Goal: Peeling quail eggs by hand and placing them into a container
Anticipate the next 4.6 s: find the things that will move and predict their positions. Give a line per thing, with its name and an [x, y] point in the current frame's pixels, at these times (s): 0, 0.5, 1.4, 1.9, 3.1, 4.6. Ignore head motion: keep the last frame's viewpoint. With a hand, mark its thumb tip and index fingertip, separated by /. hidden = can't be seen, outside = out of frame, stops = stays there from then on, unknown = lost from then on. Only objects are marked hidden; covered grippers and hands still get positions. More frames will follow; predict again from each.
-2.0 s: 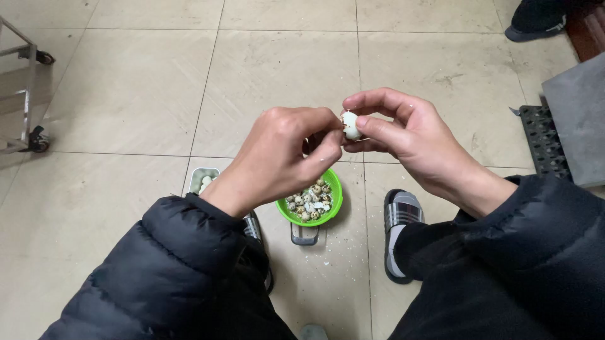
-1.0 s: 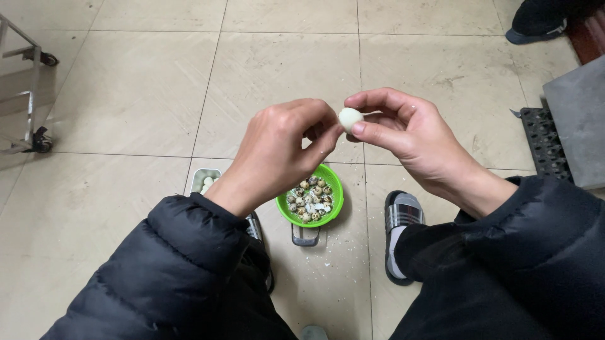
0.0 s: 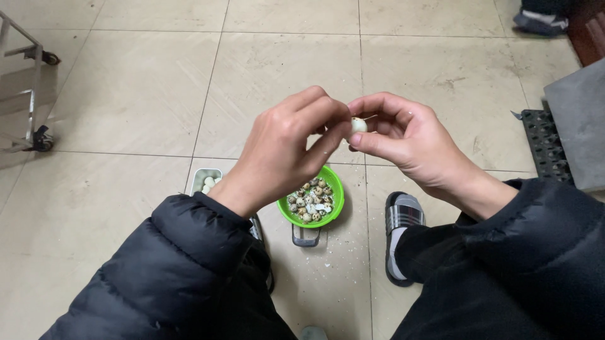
left hand: [346, 124]/[346, 123] [326, 113]/[319, 115] [331, 118]/[324, 121] [346, 132]/[349, 114] [353, 131]/[334, 121] [338, 120]/[334, 120]
right hand: [351, 140]/[347, 113] [354, 135]/[349, 114] [356, 132]/[351, 109] [355, 134]/[361, 96] [356, 126]/[356, 111] [356, 128]/[361, 110]

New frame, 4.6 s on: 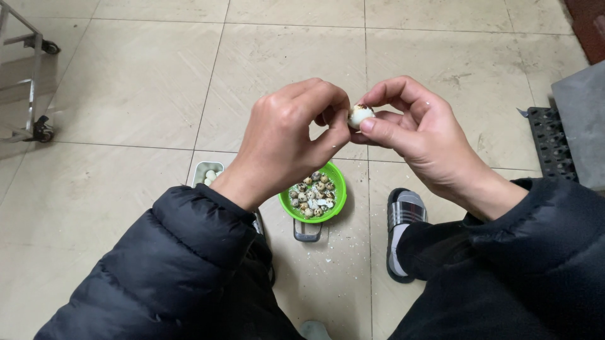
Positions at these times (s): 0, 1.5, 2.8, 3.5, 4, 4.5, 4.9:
left hand: [345, 113]/[341, 114] [355, 115]/[362, 97] [348, 113]/[347, 116] [348, 118]/[347, 120] [347, 118]/[346, 120] [347, 118]/[346, 121] [345, 119]/[342, 124]

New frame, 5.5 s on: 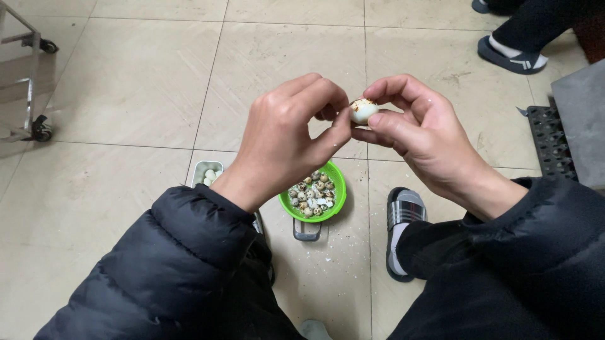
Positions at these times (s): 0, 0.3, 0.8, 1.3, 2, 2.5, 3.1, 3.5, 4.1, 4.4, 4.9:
quail egg: [363, 111] [362, 112] [358, 119] [359, 118] [359, 117] [361, 119] [362, 119] [359, 121] [369, 129] stops
left hand: [348, 110]/[339, 115] [346, 111]/[345, 115] [341, 113]/[338, 118] [342, 115]/[340, 118] [341, 117]/[337, 118] [352, 114]/[345, 118] [351, 115]/[345, 116] [346, 116]/[337, 119] [353, 132]/[358, 129] [348, 135]/[351, 134] [346, 133]/[356, 135]
right hand: [369, 117]/[369, 99] [365, 119]/[365, 100] [360, 128]/[362, 105] [360, 125]/[362, 106] [364, 121]/[361, 104] [363, 122]/[357, 106] [363, 121]/[354, 106] [366, 120]/[351, 107] [370, 113]/[353, 128] [370, 113]/[345, 112] [369, 112]/[343, 116]

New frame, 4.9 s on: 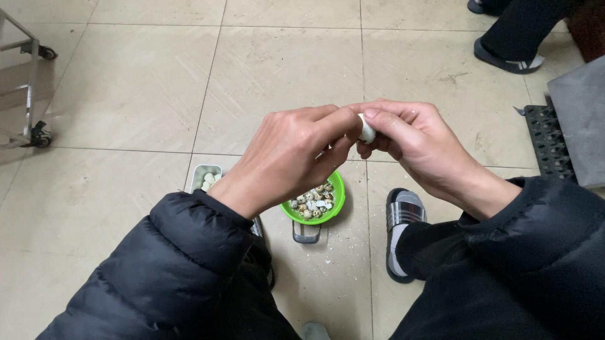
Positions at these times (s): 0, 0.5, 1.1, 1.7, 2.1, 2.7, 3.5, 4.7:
quail egg: [366, 128] [365, 128] [355, 118] [352, 126] [356, 119] [356, 116] [359, 121] [360, 126]
left hand: [342, 136]/[351, 137] [346, 139]/[354, 139] [338, 118]/[337, 121] [333, 123]/[328, 128] [344, 118]/[339, 121] [337, 122]/[330, 126] [343, 133]/[349, 122] [345, 125]/[352, 113]
right hand: [364, 114]/[339, 119] [364, 115]/[339, 115] [359, 124]/[353, 102] [355, 131]/[351, 110] [360, 122]/[354, 104] [365, 116]/[354, 101] [369, 116]/[351, 104] [369, 114]/[350, 106]

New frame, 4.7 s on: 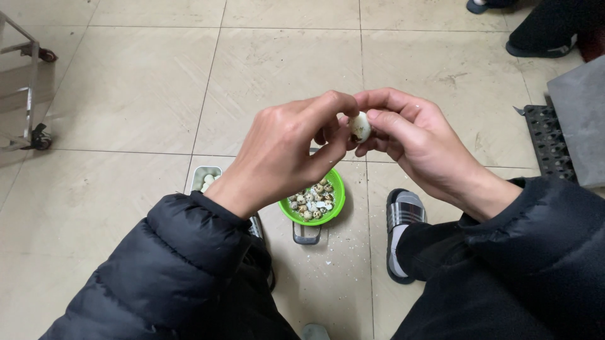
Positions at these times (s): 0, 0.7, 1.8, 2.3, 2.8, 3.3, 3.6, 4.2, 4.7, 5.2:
left hand: [344, 126]/[351, 114] [341, 137]/[345, 130] [347, 138]/[350, 128] [344, 139]/[346, 140] [342, 142]/[356, 133] [343, 143]/[349, 128] [342, 139]/[355, 130] [344, 140]/[349, 132] [339, 139]/[361, 120] [350, 138]/[346, 133]
right hand: [368, 114]/[350, 107] [362, 115]/[344, 111] [364, 114]/[344, 116] [365, 114]/[345, 115] [363, 119]/[343, 118] [362, 119]/[342, 117] [362, 121]/[342, 117] [363, 121]/[343, 116] [363, 119]/[341, 113] [371, 110]/[346, 102]

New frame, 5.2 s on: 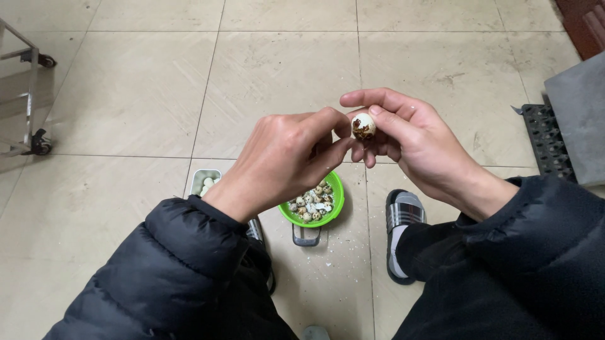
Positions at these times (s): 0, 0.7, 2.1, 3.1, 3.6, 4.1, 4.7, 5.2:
quail egg: [363, 127] [359, 133] [363, 124] [354, 137] [357, 126] [355, 120] [356, 113] [365, 103]
left hand: [346, 140]/[342, 135] [340, 137]/[361, 118] [341, 119]/[338, 124] [336, 118]/[331, 117] [334, 113]/[324, 119] [344, 120]/[341, 118] [341, 128]/[339, 128] [333, 113]/[317, 121]
right hand: [368, 112]/[342, 104] [358, 119]/[336, 112] [371, 104]/[351, 91] [360, 120]/[339, 111] [363, 114]/[346, 109] [359, 124]/[348, 105] [364, 114]/[357, 98] [376, 102]/[365, 88]

